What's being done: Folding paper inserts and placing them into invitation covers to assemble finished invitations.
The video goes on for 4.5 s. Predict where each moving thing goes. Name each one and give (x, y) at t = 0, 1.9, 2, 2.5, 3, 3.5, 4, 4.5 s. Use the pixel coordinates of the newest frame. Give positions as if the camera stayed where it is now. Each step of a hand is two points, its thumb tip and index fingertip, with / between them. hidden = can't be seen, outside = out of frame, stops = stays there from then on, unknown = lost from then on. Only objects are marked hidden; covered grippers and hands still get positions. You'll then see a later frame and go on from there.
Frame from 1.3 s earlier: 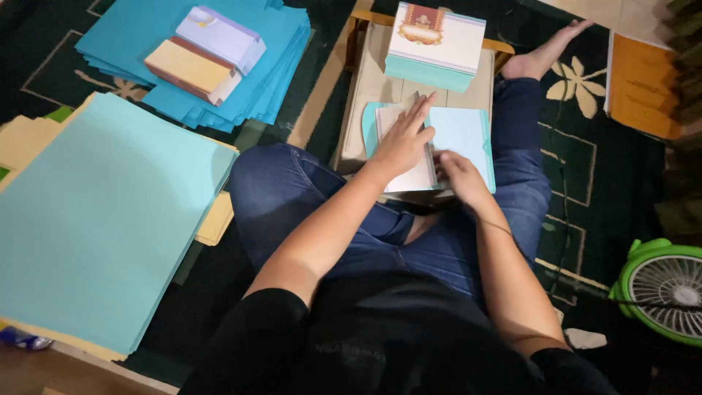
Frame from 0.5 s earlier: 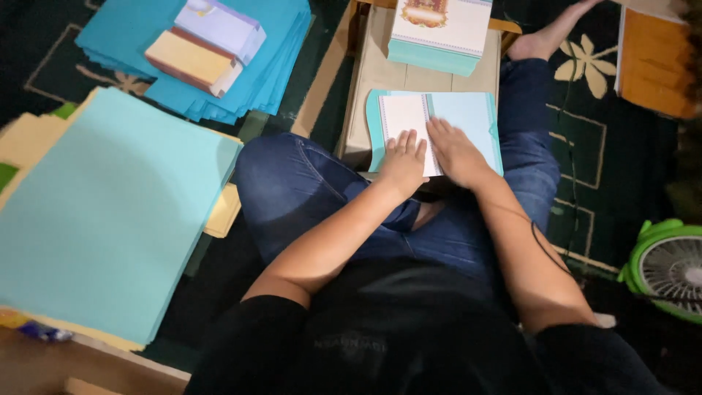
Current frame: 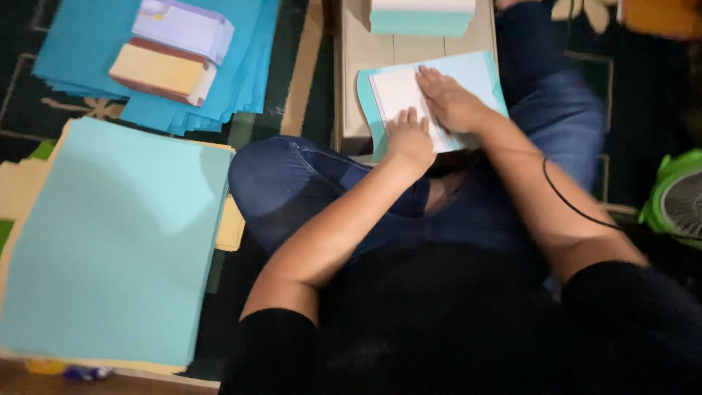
white and teal invitation card: (408, 112) outside stops
white and teal invitation card: hidden (437, 88) (437, 88) (422, 94) (418, 45) (416, 32) (414, 27) (420, 24)
stack of unfolded teal-edged sheets: (466, 88) (466, 88) (466, 88) (423, 96) (420, 47) (420, 33) (421, 25) (430, 10)
beige box work surface: (411, 53) (411, 53) (411, 53) (409, 52) (407, 33) (404, 26) (402, 7) (408, 2)
left hand: (436, 150)/(424, 117) outside (363, 27)/(343, 5) (392, 157)/(369, 88) (370, 107)/(364, 36) (365, 90)/(356, 20) (353, 5)/(331, 18) (361, 0)/(340, 19)
right hand: (428, 100)/(417, 74) outside (487, 13)/outside (468, 144)/(484, 75) (464, 103)/(483, 28) (455, 88)/(479, 14) (459, 60)/(499, 4) (493, 2)/(489, 5)

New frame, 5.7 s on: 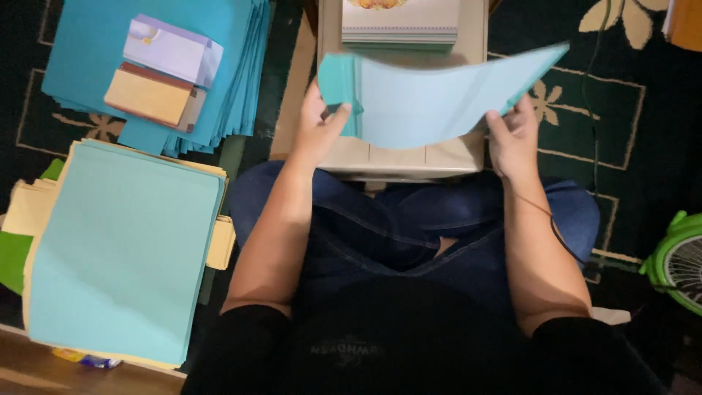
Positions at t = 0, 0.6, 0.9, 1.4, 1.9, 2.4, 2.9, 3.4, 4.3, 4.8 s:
white and teal invitation card: (428, 101) (416, 110) (418, 116) (421, 120) (392, 126) (391, 126) (392, 122) (398, 122) (397, 115) (390, 122)
stack of unfolded teal-edged sheets: (428, 103) (415, 113) (418, 121) (462, 102) stops
left hand: (348, 100)/(340, 67) (356, 109)/(350, 94) (416, 128)/(419, 98) (422, 134)/(426, 111) (405, 112)/(407, 86) (401, 120)/(407, 93) (402, 117)/(410, 89) (413, 123)/(423, 101) (375, 90)/(360, 71) (413, 116)/(406, 83)
right hand: (489, 110)/(500, 95) (470, 121)/(483, 103) (470, 129)/(493, 103) (479, 124)/(479, 105) (419, 153)/(412, 140) (416, 113)/(410, 84) (416, 104)/(413, 76) (443, 126)/(460, 96) (432, 131)/(441, 102) (428, 133)/(419, 115)

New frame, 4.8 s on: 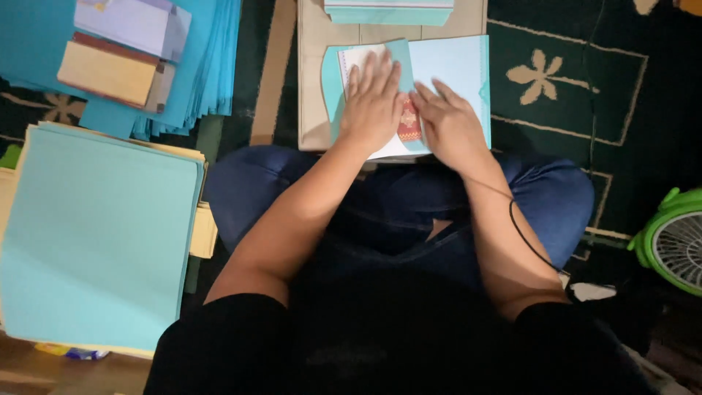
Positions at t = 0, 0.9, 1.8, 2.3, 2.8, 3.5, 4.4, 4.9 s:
white and teal invitation card: (381, 99) (377, 101) (395, 103) (382, 98) (378, 97) (378, 102) (416, 38) outside
left hand: (405, 91)/(397, 54) (386, 97)/(387, 58) (418, 104)/(424, 110) (414, 100)/(417, 105) (396, 93)/(396, 60) (397, 104)/(399, 67) (340, 21)/(349, 3) (374, 21)/outside
right hand: (422, 111)/(412, 90) (412, 82)/(397, 45) (458, 97)/(456, 81) (433, 116)/(419, 109) (409, 99)/(405, 65) (409, 113)/(406, 80) (455, 52)/(483, 22) outside

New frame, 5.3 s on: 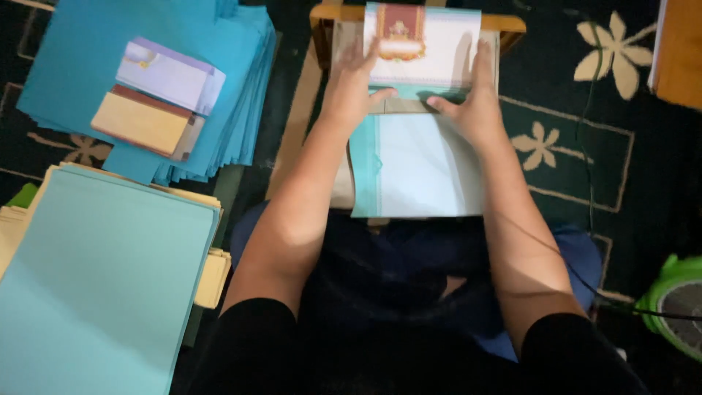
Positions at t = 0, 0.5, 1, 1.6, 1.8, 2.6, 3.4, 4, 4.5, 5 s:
white and teal invitation card: (422, 46) (423, 73) stops
white and teal invitation card: (417, 165) (430, 163) (416, 170) (408, 163) (404, 163) (400, 166) (400, 167) (408, 165) (415, 186) (414, 189)
stack of unfolded teal-edged sheets: (417, 167) (417, 167) (410, 193) (483, 158) stops
left hand: (394, 92)/(379, 41) (441, 176)/(443, 171) (454, 158)/(449, 173) (423, 166)/(411, 159) (406, 155)/(393, 144) (414, 152)/(415, 124) (415, 151)/(416, 122) (414, 153)/(439, 121) (439, 183)/(464, 161) (440, 181)/(449, 174)
right hand: (433, 99)/(486, 44) (492, 175)/(506, 167) (468, 202)/(459, 183) (454, 194)/(455, 170) (431, 199)/(438, 170) (430, 162)/(428, 134) (441, 202)/(432, 170) (438, 194)/(444, 173) (473, 183)/(473, 175) (468, 185)/(468, 176)

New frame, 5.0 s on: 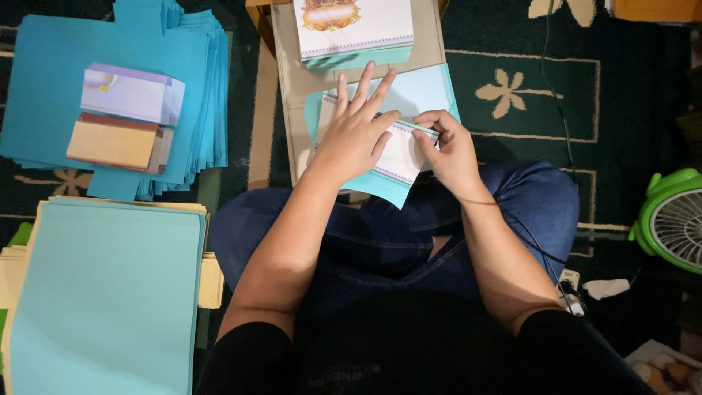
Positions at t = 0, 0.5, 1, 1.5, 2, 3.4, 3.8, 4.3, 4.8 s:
white and teal invitation card: (373, 147) (371, 148) (370, 147) (383, 131) (379, 130) (374, 136) stops
left hand: (389, 131)/(396, 122) (390, 131)/(390, 127) (389, 130)/(386, 132) (365, 113)/(366, 108) (367, 115)/(364, 79) (382, 128)/(397, 127) (377, 129)/(400, 128) (373, 124)/(390, 114) (377, 134)/(392, 129)
right hand: (417, 130)/(416, 122) (414, 132)/(413, 124) (413, 133)/(412, 125) (446, 113)/(438, 105) (411, 131)/(413, 112) (424, 120)/(414, 114) (428, 119)/(417, 110) (426, 135)/(422, 133) (420, 141)/(415, 129)

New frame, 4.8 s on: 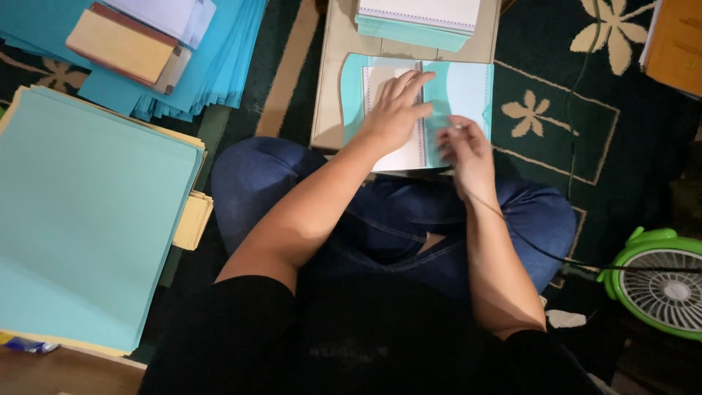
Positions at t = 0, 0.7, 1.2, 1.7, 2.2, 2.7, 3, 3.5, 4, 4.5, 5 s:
white and teal invitation card: (404, 116) (394, 116) (394, 120) (398, 113) (462, 85) outside outside stops
white and teal invitation card: hidden hidden hidden hidden (414, 117) (414, 117) (412, 100) (434, 106) (424, 114) (429, 110) (405, 111)
stack of unfolded teal-edged sheets: (468, 94) (468, 94) (468, 94) (468, 94) (468, 94) (468, 94) (468, 94) (425, 111) (398, 128) (467, 105) (467, 105)
left hand: (409, 117)/(426, 115) (406, 102)/(412, 68) (405, 104)/(407, 78) (405, 161)/(409, 137) (412, 69)/(416, 73) (371, 53)/(358, 19) (408, 89)/(410, 67) (430, 126)/(430, 95) (443, 89)/(429, 103) (437, 99)/(426, 97) (388, 100)/(405, 62)
right hand: (452, 134)/(450, 121) (425, 143)/(417, 124) (418, 125)/(416, 93) (438, 135)/(434, 109) (473, 116)/(479, 97) outside (503, 31)/(535, 16) (486, 123)/(494, 114) (464, 137)/(439, 115) (508, 133)/(511, 93) (432, 143)/(425, 118)

